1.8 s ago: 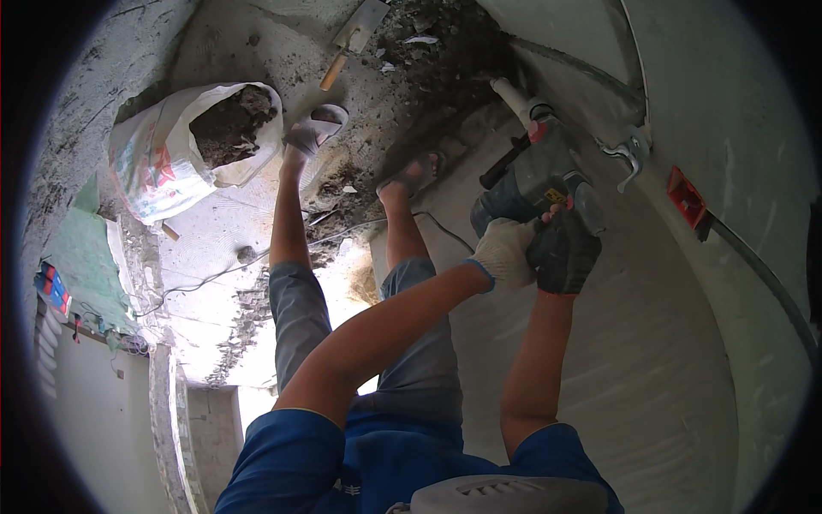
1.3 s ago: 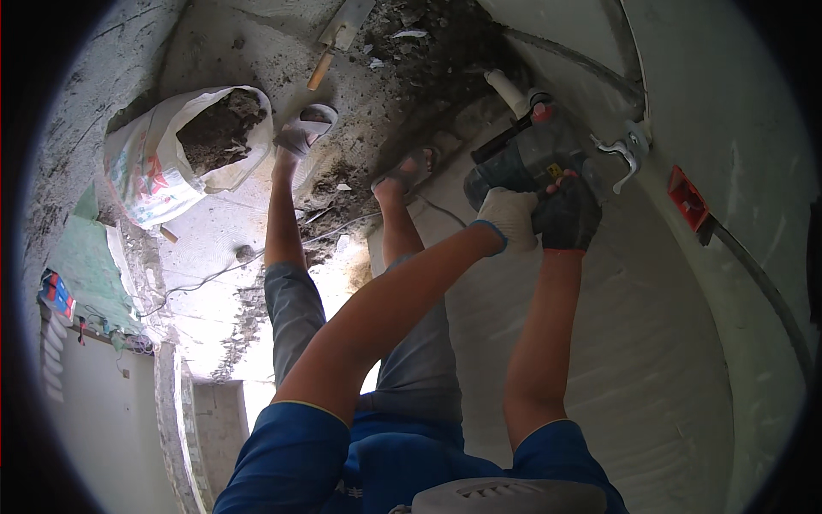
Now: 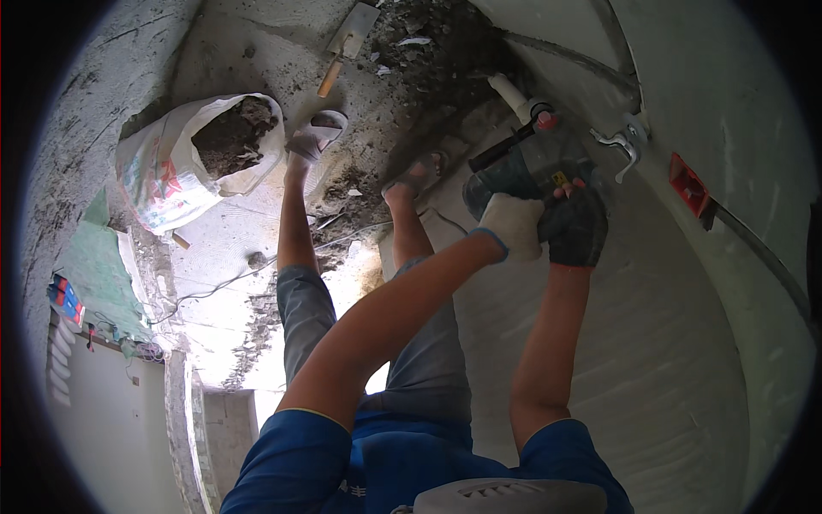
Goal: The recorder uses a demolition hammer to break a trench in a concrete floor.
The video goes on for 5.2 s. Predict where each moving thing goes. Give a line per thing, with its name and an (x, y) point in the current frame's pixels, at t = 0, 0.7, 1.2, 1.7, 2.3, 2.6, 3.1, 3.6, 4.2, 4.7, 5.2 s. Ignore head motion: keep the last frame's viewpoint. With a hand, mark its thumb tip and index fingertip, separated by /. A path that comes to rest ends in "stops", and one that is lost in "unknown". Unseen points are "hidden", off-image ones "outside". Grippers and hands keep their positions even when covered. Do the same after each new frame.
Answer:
green and grey corded demolition hammer: (533, 167) (520, 134) (506, 172) (471, 267) (421, 267) (424, 226) (435, 175) (422, 178) (415, 161) (412, 152) (435, 173)
left hand: (530, 241)/(530, 225) (506, 207)/(500, 187) (483, 267)/(480, 245) (378, 251)/(384, 231) (411, 216)/(404, 204) (424, 176)/(420, 163) (438, 132)/(432, 122) (409, 143)/(408, 136) (438, 126)/(434, 124) (414, 122)/(408, 113) (447, 132)/(438, 116)
right hand: (574, 187)/(574, 178) (513, 159)/(518, 157) (503, 225)/(507, 209) (454, 327)/(455, 309) (430, 335)/(430, 312) (446, 292)/(448, 271) (431, 219)/(435, 211) (412, 231)/(416, 228) (388, 201)/(389, 199) (385, 195)/(398, 192) (436, 212)/(440, 210)

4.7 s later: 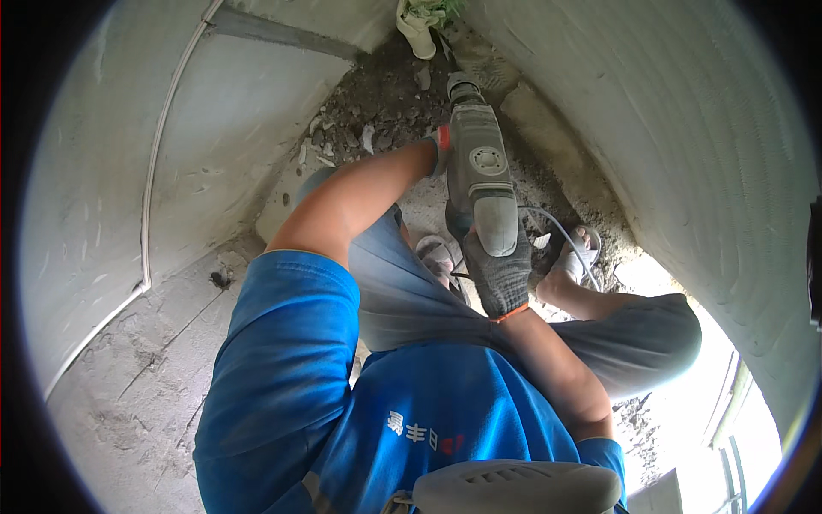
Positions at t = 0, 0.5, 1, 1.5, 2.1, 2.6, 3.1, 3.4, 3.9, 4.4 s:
green and grey corded demolition hammer: (479, 161) (531, 134) (521, 181) (516, 180) (545, 175) (497, 176) (473, 173) (460, 169) (446, 154) (469, 176)
left hand: (466, 145)/(464, 146) (492, 106)/(479, 113) (497, 151)/(469, 149) (469, 139)/(466, 126) (512, 169)/(496, 178) (484, 133)/(509, 133) (454, 132)/(475, 125) (446, 144)/(463, 136) (434, 137)/(447, 130) (454, 154)/(466, 148)
right hand: (468, 227)/(488, 203) (561, 154)/(563, 147) (593, 201)/(584, 194) (593, 208)/(583, 199) (618, 203)/(601, 189) (520, 246)/(528, 221) (497, 244)/(498, 209) (467, 236)/(469, 200) (438, 220)/(442, 185) (473, 245)/(477, 212)

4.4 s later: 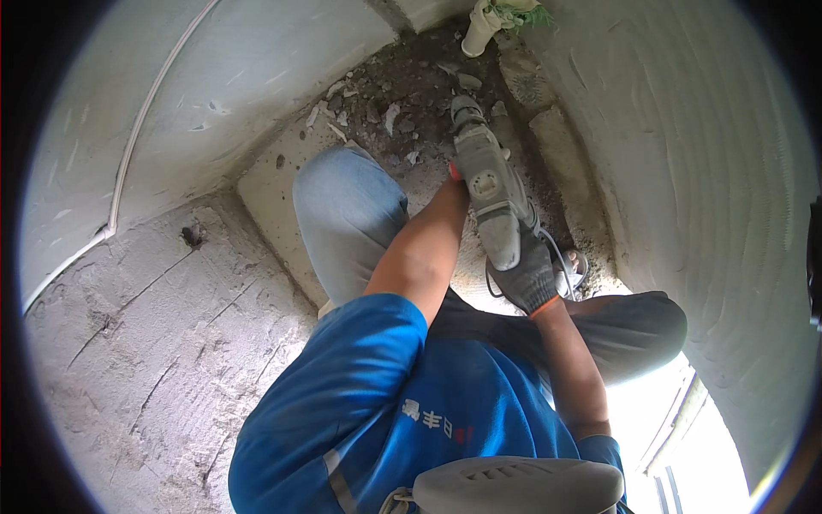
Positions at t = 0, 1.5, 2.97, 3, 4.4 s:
green and grey corded demolition hammer: (491, 182) (496, 188) (484, 154) stops
left hand: (472, 157)/(487, 155) (458, 143)/(474, 136) (464, 127)/(482, 115) (464, 130)/(482, 118) (471, 120)/(487, 117)
right hand: (491, 251)/(500, 220) (484, 255)/(496, 219) (481, 218)/(496, 184) (483, 223)/(498, 188) (492, 226)/(500, 194)

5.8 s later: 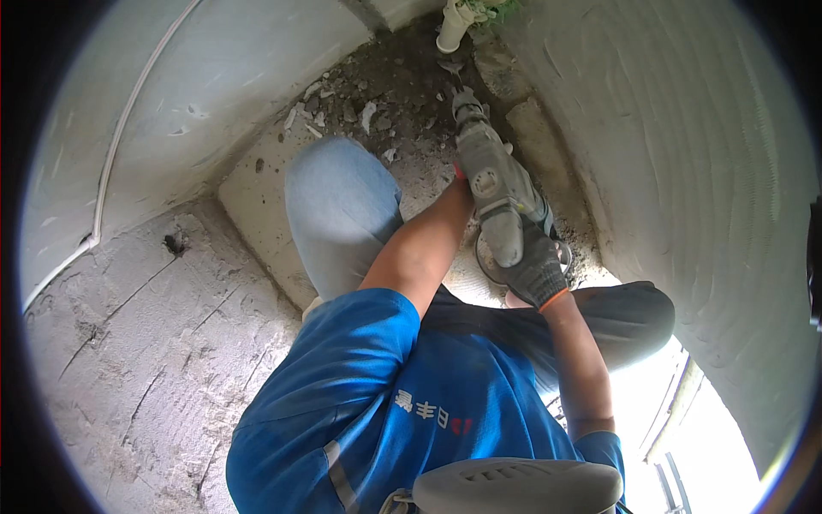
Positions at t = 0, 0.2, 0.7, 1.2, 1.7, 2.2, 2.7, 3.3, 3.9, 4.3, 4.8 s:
green and grey corded demolition hammer: (495, 182) (487, 189) (535, 206) (514, 182) (518, 161) (541, 154) (544, 144) (527, 146) (532, 137) (514, 135) (532, 182)
left hand: (505, 155)/(511, 160) (489, 156)/(496, 160) (511, 162)/(505, 165) (498, 147)/(478, 140) (499, 130)/(487, 119) (518, 119)/(491, 119) (515, 105)/(505, 117) (499, 109)/(488, 116) (502, 109)/(492, 114) (493, 106)/(499, 112) (510, 146)/(515, 150)
right hand: (495, 259)/(509, 226) (493, 258)/(506, 225) (557, 272)/(558, 240) (555, 233)/(560, 205) (562, 200)/(562, 187) (595, 177)/(591, 166) (600, 166)/(591, 157) (586, 167)/(579, 158) (580, 170)/(573, 160) (537, 173)/(541, 169) (568, 232)/(564, 227)

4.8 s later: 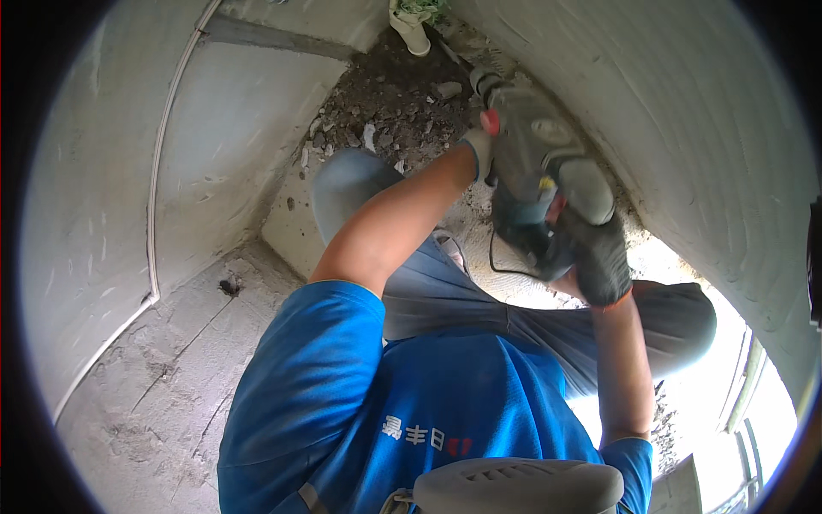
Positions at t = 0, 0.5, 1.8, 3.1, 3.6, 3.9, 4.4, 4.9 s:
green and grey corded demolition hammer: (533, 157) (475, 152) (468, 163) (519, 153) (503, 173) (510, 176) (511, 175) (562, 192)
left hand: (509, 123)/(517, 126) (460, 110)/(472, 110) (447, 126)/(451, 130) (480, 129)/(464, 128) (453, 138)/(441, 131) (463, 138)/(454, 122) (465, 140)/(453, 122) (509, 171)/(493, 170)
right hand: (566, 205)/(564, 199) (465, 216)/(468, 208) (457, 240)/(459, 226) (592, 151)/(584, 149) (574, 182)/(573, 192) (584, 191)/(576, 190) (589, 187)/(583, 190) (646, 222)/(624, 194)

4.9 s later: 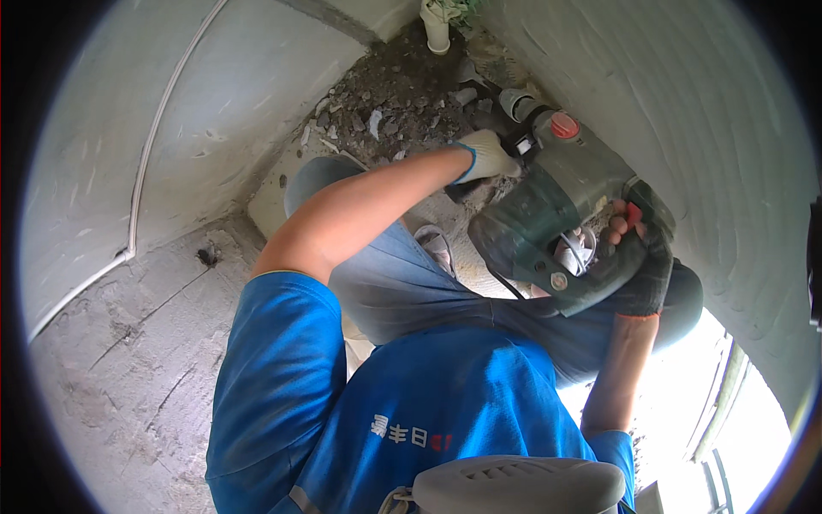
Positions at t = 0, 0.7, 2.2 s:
green and grey corded demolition hammer: (565, 195) (617, 291) (654, 416)
left hand: (515, 173)/(499, 171) (537, 259)/(526, 275) (660, 424)/(656, 422)
right hand: (644, 225)/(624, 200) (750, 373)/(713, 304) outside

